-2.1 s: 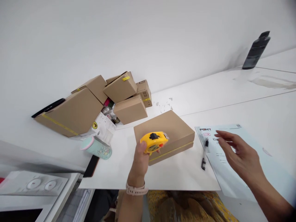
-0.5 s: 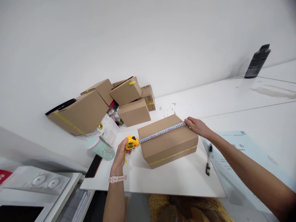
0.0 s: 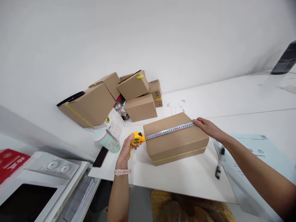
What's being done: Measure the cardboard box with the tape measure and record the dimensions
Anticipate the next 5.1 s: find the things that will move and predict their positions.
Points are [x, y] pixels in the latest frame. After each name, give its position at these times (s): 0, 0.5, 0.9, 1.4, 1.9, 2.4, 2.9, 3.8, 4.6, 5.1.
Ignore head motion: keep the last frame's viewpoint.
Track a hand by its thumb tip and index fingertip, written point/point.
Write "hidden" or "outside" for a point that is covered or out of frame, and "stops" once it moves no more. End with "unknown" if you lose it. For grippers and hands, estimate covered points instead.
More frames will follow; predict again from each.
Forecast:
yellow tape measure: [138, 139] [138, 140] [176, 177] [167, 165] [171, 160] [169, 148] [177, 182] [132, 177] [155, 170] [181, 189]
cardboard box with yellow tape stripe: [175, 138] [175, 138] [175, 138] [175, 138] [172, 143] [173, 145] [173, 145] [173, 145] [176, 138] [176, 136]
left hand: [134, 133]/[139, 137] [136, 136]/[139, 138] [175, 178]/[180, 161] [166, 162]/[165, 153] [168, 152]/[171, 152] [167, 138]/[172, 142] [177, 175]/[178, 168] [129, 182]/[130, 163] [154, 175]/[151, 153] [184, 193]/[176, 167]
right hand: [191, 120]/[196, 127] [191, 119]/[198, 125] [177, 116]/[183, 123] [174, 117]/[173, 119] [174, 122]/[166, 120] [175, 123]/[167, 119] [176, 124]/[166, 122] [207, 129]/[200, 130] [194, 117]/[190, 120] [191, 114]/[189, 119]

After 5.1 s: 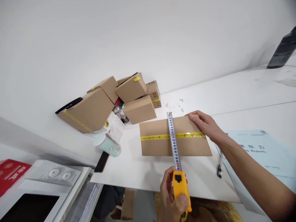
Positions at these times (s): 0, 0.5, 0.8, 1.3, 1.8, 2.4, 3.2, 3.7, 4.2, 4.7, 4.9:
yellow tape measure: [181, 191] [184, 192] [184, 194] [184, 195] [181, 204] [206, 206] [175, 170] [172, 169] stops
cardboard box with yellow tape stripe: [175, 136] [174, 135] [175, 135] [175, 135] [165, 137] [163, 135] stops
black and clear pen: [220, 164] [220, 164] [220, 164] [220, 164] [220, 164] [220, 164] [273, 154] [249, 160] [255, 155] [249, 154] [249, 154]
left hand: [185, 196]/[177, 169] [185, 197]/[180, 172] [186, 199]/[183, 174] [185, 205]/[179, 173] outside/[178, 178] outside/[196, 172] [174, 174]/[175, 159] [259, 215]/[239, 174] [252, 212]/[239, 175] [251, 211]/[234, 170] [252, 211]/[233, 170]
right hand: [188, 114]/[187, 119] [183, 115]/[170, 113] [180, 116]/[169, 116] [182, 116]/[172, 114] [200, 148]/[193, 138] [215, 182]/[211, 190] [255, 149]/[242, 145] [225, 150]/[221, 149] [224, 151]/[228, 156] [222, 153]/[230, 160] [222, 153]/[230, 161]

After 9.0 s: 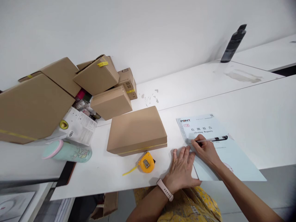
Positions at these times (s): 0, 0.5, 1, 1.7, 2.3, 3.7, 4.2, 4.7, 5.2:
yellow tape measure: [147, 163] [147, 163] [147, 163] [149, 162] [147, 173] [99, 136] [99, 136] [135, 176] [144, 159]
black and clear pen: [208, 140] [209, 140] [211, 141] [197, 172] stops
left hand: [205, 181]/[196, 154] [206, 181]/[196, 153] [206, 182]/[196, 153] [153, 171]/[146, 155] [140, 178]/[145, 161] [96, 129]/[103, 131] [96, 129]/[103, 132] [131, 187]/[140, 160] [137, 164]/[146, 155]
right hand: [191, 140]/[196, 145] [191, 140]/[196, 145] [192, 139]/[196, 143] [190, 146]/[186, 140] [164, 162]/[168, 166] [156, 118]/[157, 117] [156, 120]/[156, 120] unknown

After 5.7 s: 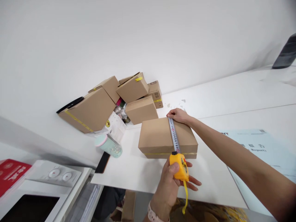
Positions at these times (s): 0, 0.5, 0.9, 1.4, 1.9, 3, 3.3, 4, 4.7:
yellow tape measure: [179, 166] [151, 169] [136, 156] [135, 157] [183, 199] [176, 198] [175, 190] [173, 188] [173, 187]
cardboard box with yellow tape stripe: [167, 138] [167, 138] [167, 137] [174, 139] [175, 139] [172, 139] [170, 140] stops
left hand: [177, 163]/[184, 161] [148, 171]/[151, 156] [134, 156]/[135, 150] [138, 163]/[134, 145] [190, 211]/[180, 173] [173, 202]/[174, 175] [171, 192]/[177, 174] [167, 180]/[179, 176] [166, 183]/[177, 175]
right hand: [168, 117]/[168, 118] [189, 102]/[184, 104] [202, 139]/[192, 135] [193, 124]/[192, 116] [194, 131]/[194, 114] [186, 126]/[180, 118] [182, 123]/[172, 117] [177, 122]/[167, 119] [174, 121]/[169, 117]

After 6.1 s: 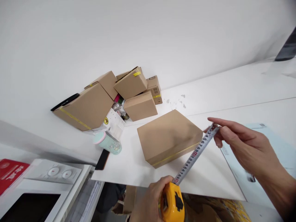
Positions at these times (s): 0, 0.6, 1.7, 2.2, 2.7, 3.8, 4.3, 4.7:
yellow tape measure: [173, 204] [157, 144] [153, 133] stops
black and clear pen: [249, 174] hidden [260, 151] [265, 158] [261, 158] stops
left hand: [175, 219]/[169, 179] [166, 153]/[156, 132] [263, 210]/[244, 170] [261, 208]/[244, 172] stops
right hand: [221, 128]/[211, 114] [222, 142]/[223, 144] [238, 144]/[229, 148] [231, 149]/[234, 152] [229, 152]/[238, 160] stops

